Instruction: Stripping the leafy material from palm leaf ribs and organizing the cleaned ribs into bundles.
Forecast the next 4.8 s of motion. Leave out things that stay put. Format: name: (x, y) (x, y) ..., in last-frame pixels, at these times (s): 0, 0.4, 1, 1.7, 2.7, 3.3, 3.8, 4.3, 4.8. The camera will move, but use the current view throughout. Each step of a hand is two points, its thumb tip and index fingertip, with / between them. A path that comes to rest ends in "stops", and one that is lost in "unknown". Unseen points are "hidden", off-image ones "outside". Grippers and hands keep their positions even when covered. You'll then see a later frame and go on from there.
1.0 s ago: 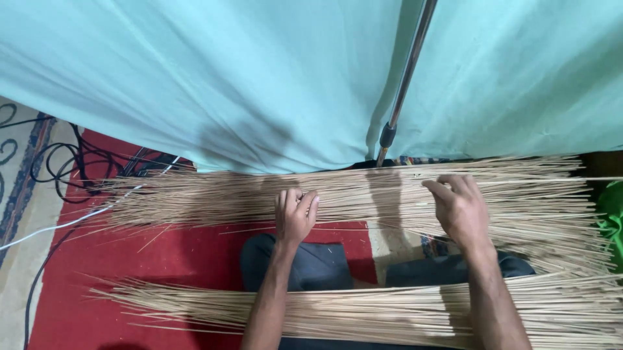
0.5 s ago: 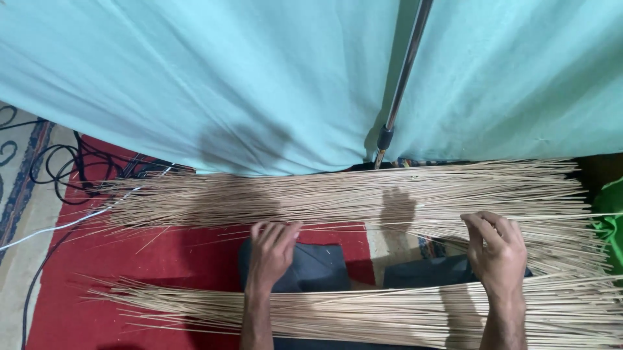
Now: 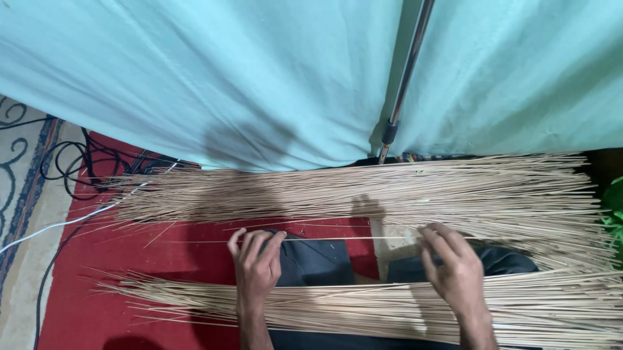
single thin palm leaf rib: (375, 238) (360, 249) (315, 259) (359, 268) (331, 271) (288, 285) (246, 298) (228, 300) (279, 288)
left hand: (277, 243)/(285, 234) (297, 250)/(301, 240) (314, 261)/(321, 257) (339, 272)/(345, 267) (321, 276)/(327, 270) (348, 284)/(353, 280) (366, 289)/(367, 275) (341, 287)/(344, 281) (360, 284)/(362, 279)
right hand: (422, 245)/(423, 232) (380, 256)/(377, 245) (398, 267)/(390, 253) (387, 280)/(382, 263) (420, 277)/(418, 265) (397, 292)/(393, 279) (389, 292)/(387, 283) (431, 283)/(426, 269) (412, 287)/(413, 272)

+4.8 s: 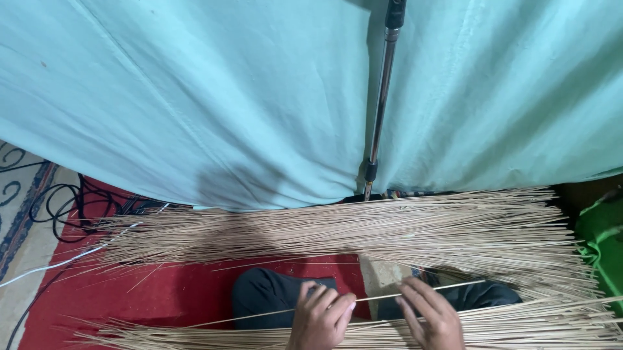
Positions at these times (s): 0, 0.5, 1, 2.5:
single thin palm leaf rib: (271, 312) (320, 287) (352, 294) (384, 259)
left hand: (351, 302)/(353, 297) (319, 293)/(323, 285) (350, 297)/(351, 289) (251, 285)/(249, 277)
right hand: (402, 302)/(401, 287) (443, 286)/(441, 273) (389, 301)/(388, 294) (463, 273)/(468, 264)

